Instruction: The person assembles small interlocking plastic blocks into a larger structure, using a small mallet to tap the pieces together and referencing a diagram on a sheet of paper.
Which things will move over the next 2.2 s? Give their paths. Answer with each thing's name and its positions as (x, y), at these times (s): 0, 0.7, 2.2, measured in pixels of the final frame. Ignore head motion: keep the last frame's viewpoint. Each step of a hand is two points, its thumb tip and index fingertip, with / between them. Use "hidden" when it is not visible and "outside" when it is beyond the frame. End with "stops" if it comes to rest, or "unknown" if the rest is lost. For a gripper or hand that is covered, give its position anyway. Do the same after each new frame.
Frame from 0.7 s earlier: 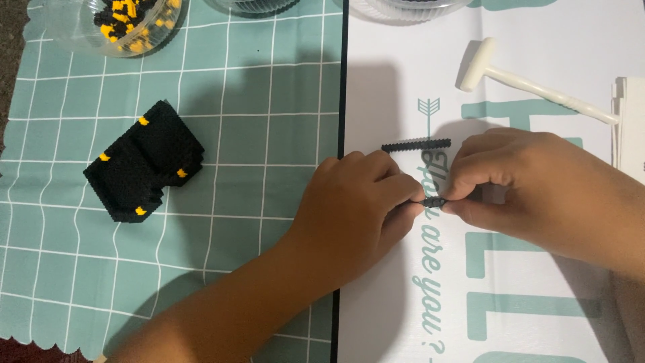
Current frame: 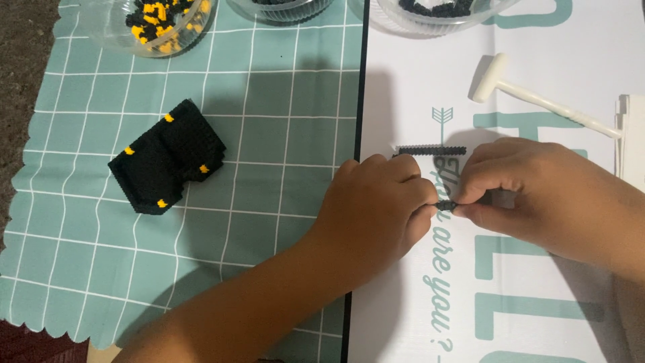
white plastic mallet: (544, 103) (534, 130) (534, 117)
small black block piece: (451, 206) (454, 207) (610, 280)
right hand: (463, 213)/(469, 220) (590, 130)/(587, 139) (578, 116)/(568, 105)

